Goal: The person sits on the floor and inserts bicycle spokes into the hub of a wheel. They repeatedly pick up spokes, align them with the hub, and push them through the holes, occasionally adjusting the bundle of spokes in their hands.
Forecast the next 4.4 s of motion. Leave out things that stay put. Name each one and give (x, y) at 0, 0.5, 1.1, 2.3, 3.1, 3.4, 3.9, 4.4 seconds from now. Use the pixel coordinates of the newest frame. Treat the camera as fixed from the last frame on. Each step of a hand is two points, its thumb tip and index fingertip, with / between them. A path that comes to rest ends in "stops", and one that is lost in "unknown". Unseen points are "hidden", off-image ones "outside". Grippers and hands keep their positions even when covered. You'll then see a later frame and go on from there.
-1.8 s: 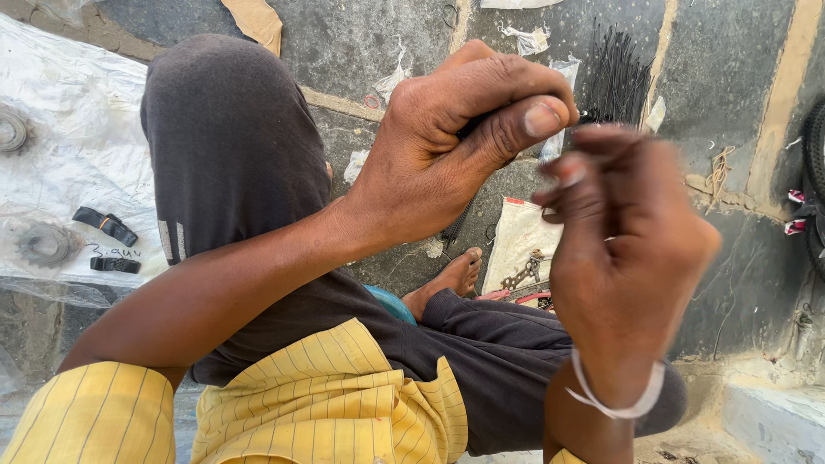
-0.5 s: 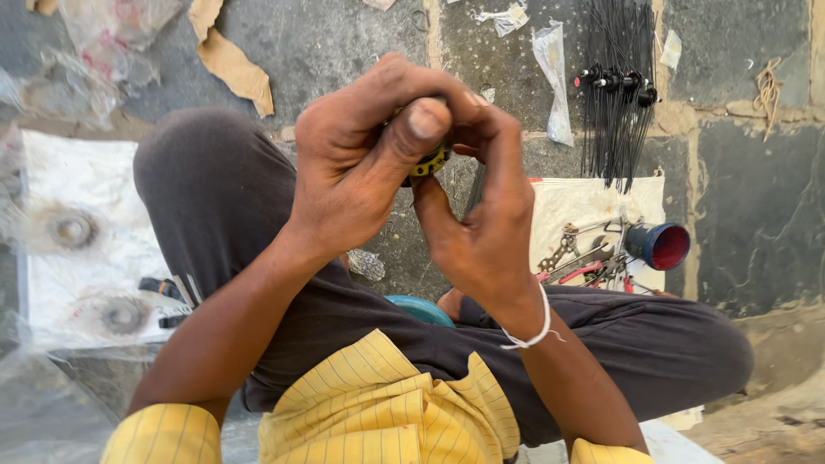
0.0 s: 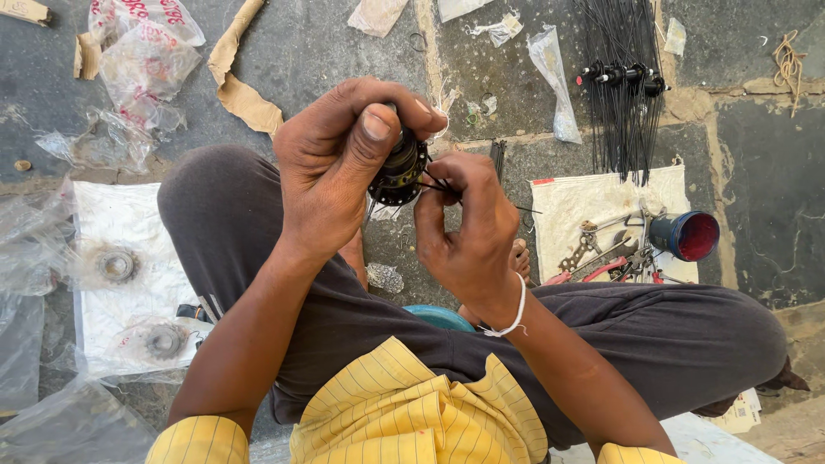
black bicycle hub with spokes: (398, 168) (406, 158) (370, 148) (412, 149) (453, 204) (423, 173) (400, 135) (382, 176)
left hand: (379, 127)/(412, 122) (409, 137)/(424, 127) (311, 44)/(353, 56) outside/(318, 50) (464, 76)/(475, 97) (366, 18)/(393, 65) (341, 14)/(372, 40) (372, 71)/(401, 103)
right hand: (427, 181)/(440, 159) (384, 189)/(413, 136) (587, 152)/(616, 129) (453, 176)/(452, 159) unknown

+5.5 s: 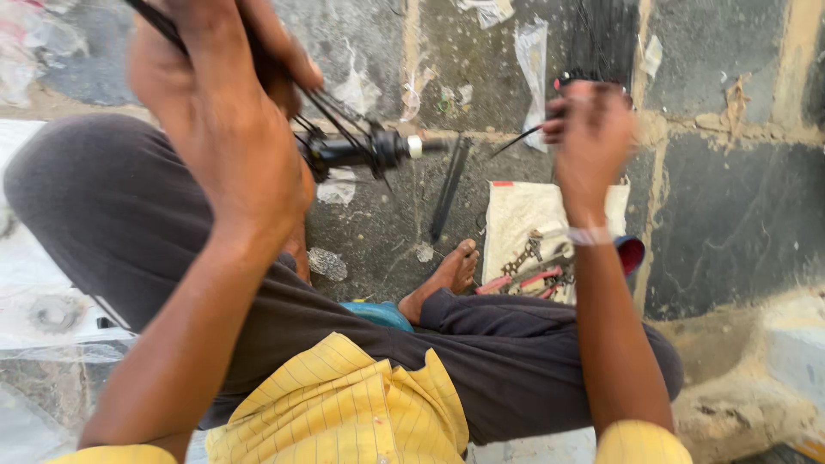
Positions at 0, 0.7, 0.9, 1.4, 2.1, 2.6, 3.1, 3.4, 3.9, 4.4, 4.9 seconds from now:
black bicycle hub with spokes: (351, 151) (396, 193) (388, 183) (378, 196) (372, 205) (360, 208) (343, 231) (346, 215) (406, 200) (390, 213) (359, 181)
bunch of black spokes: (531, 133) (519, 254) (551, 264) (513, 248) (478, 255) (501, 256) (418, 268) (647, 265) (512, 268) (509, 275) (612, 145)
left hand: (203, 6)/(282, 67) (194, 21)/(286, 113) (183, 36)/(278, 110) (209, 56)/(301, 129) (208, 57)/(302, 137) (170, 60)/(275, 124) (196, 59)/(280, 115) (153, 68)/(253, 130) (104, 58)/(251, 143) (75, 10)/(211, 123) outside/(153, 69)
right hand: (571, 94)/(558, 107) (604, 317)/(580, 286) (640, 297)/(587, 292) (552, 267)/(568, 240) (475, 272)/(485, 247) (486, 247)/(481, 212) (430, 249)/(421, 231) (490, 293)/(480, 267) (565, 303)/(556, 284) (499, 251)/(483, 208) (627, 154)/(630, 146)

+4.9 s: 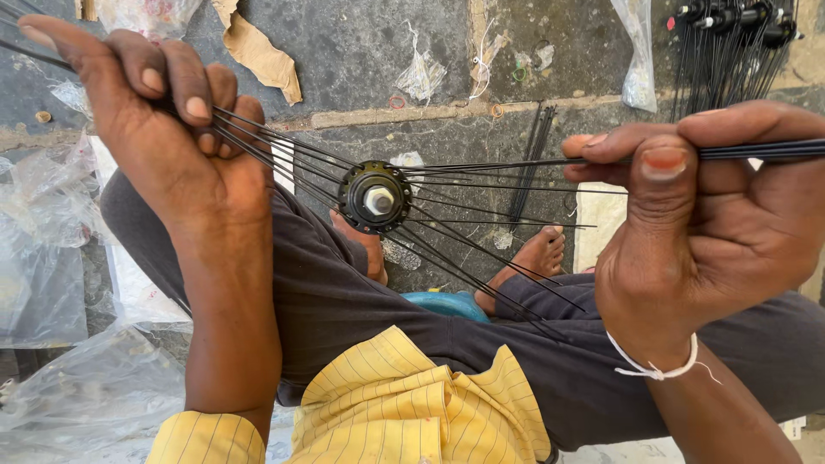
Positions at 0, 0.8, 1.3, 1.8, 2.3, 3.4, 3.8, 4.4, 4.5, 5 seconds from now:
black bicycle hub with spokes: (375, 197) (375, 212) (359, 179) (352, 175) (356, 180) (344, 187) (319, 218) (353, 170) (342, 166) (326, 106)
bunch of black spokes: (619, 160) (651, 201) (607, 272) (515, 285) (478, 298) (435, 314) hidden hidden hidden hidden
small bunch of black spokes: hidden hidden hidden hidden hidden hidden hidden (423, 228) (423, 228) (510, 157)
left hand: (46, 54)/(166, 118) (58, 52)/(172, 123) (57, 44)/(127, 94) (108, 59)/(148, 90) (130, 70)/(173, 99) (137, 69)/(173, 104) (115, 69)/(162, 107) (253, 25)/(295, 72) (219, 37)/(268, 101) (119, 59)/(211, 101)
right hand: (669, 159)/(683, 144) (617, 190)/(624, 179) (755, 288)/(683, 228) (520, 286)/(586, 276) (437, 265)/(493, 258) (368, 270)/(399, 247) (313, 270)/(293, 202) (552, 56)/(561, 24) (598, 38)/(604, 32) (528, 154)/(541, 147)

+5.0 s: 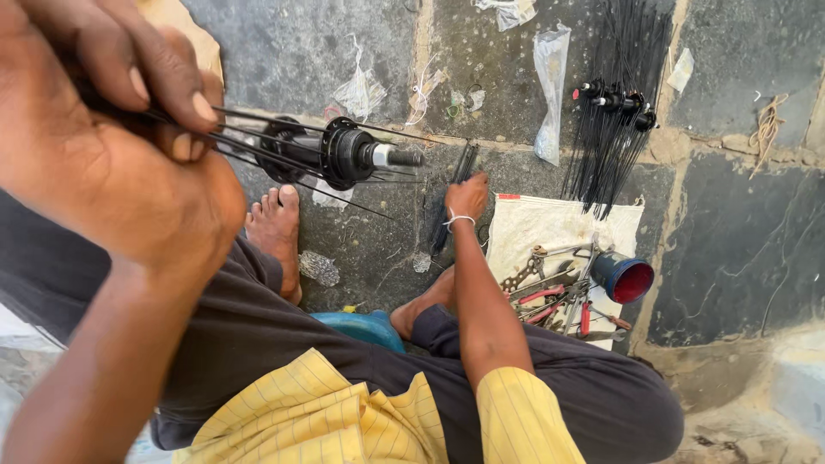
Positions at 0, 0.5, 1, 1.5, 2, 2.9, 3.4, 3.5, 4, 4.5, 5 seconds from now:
black bicycle hub with spokes: (320, 152) (384, 163) (400, 190) (386, 200) (376, 200) (319, 267) (330, 206) (323, 186) (313, 140) (301, 226) (297, 292)
small bunch of black spokes: (456, 193) (487, 231) (578, 344) (553, 324) (541, 333) hidden hidden hidden hidden hidden hidden
small bunch of black spokes: hidden hidden hidden hidden hidden hidden (439, 226) (439, 226) (453, 171) (474, 185) (498, 431)
left hand: (19, 46)/(158, 118) outside/(180, 144) (20, 76)/(189, 148) (33, 70)/(187, 147) (18, 80)/(181, 149) outside/(176, 176) outside/(231, 90) outside/(232, 94) outside/(220, 113) (206, 13)/(263, 109) (194, 42)/(271, 142)
right hand: (462, 183)/(473, 179) (710, 240)/(691, 227) (582, 367)/(624, 381) (549, 329)/(600, 338) (506, 326)/(552, 333) (378, 291)/(364, 191) (557, 99)/(549, 95) (547, 115)/(542, 125) (467, 176)/(475, 170) (519, 140)/(518, 136) outside/(642, 440)

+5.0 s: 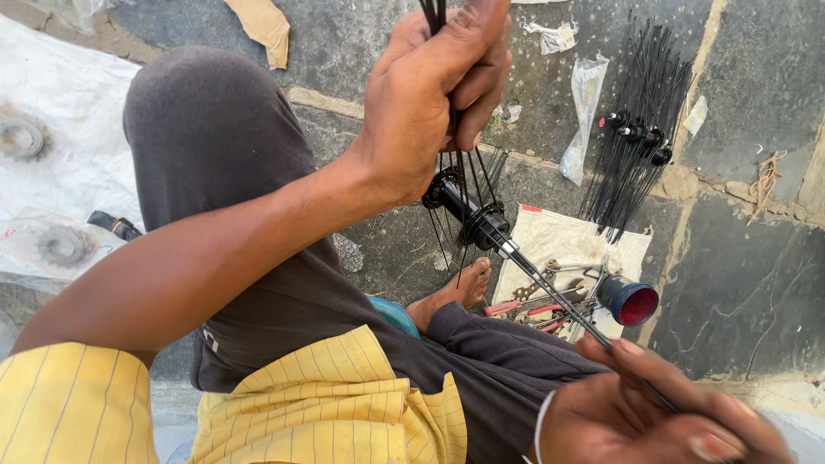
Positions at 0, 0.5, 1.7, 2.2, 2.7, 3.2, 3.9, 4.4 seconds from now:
black bicycle hub with spokes: (467, 209) (454, 204) (443, 212) (440, 214) (459, 224) (450, 124) (475, 117) (511, 197)
small bunch of black spokes: (612, 351) (587, 345) (589, 318) (584, 312) hidden hidden hidden hidden
bunch of black spokes: hidden hidden hidden hidden hidden (484, 186) (493, 181) (670, 317)
left hand: outside/(470, 84) outside/(459, 102) (464, 4)/(466, 122) (463, 9)/(450, 121) outside/(460, 101) outside/(401, 63) outside/(401, 63) outside/(456, 95)
right hand: (703, 426)/(721, 377) (612, 338)/(614, 314) (626, 305)/(617, 287) (619, 297)/(606, 280) (558, 273)/(606, 225) (483, 179)/(497, 191) (493, 168)/(494, 176) (725, 364)/(715, 319)

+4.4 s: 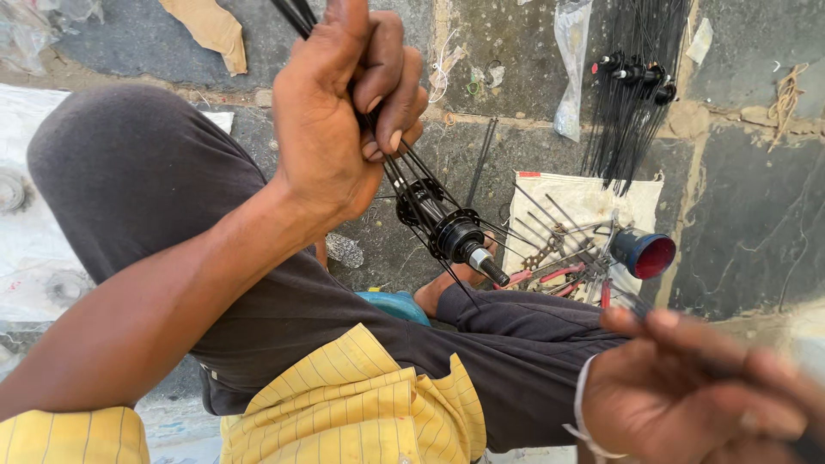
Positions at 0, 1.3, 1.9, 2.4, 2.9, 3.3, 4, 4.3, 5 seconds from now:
black bicycle hub with spokes: (440, 222) (464, 233) (453, 231) (455, 235) (457, 219) (459, 219) (466, 220) (470, 221) (445, 191)
bunch of black spokes: (670, 329) (820, 350) (789, 337) (714, 304) (820, 373) (790, 375) outside outside hidden
left hand: outside/(355, 113) outside/(356, 88) outside/(341, 85) outside/(344, 94) outside/(334, 73) outside/(333, 77) outside/(337, 80) outside/(341, 79) outside/(289, 96)
right hand: (751, 378)/(736, 320) (778, 302)/(790, 287) (750, 310)/(775, 307) (639, 282)/(669, 274) outside (793, 360)/(820, 365) (753, 287)/(779, 267) (775, 301)/(795, 298) (683, 59)/(682, 62)

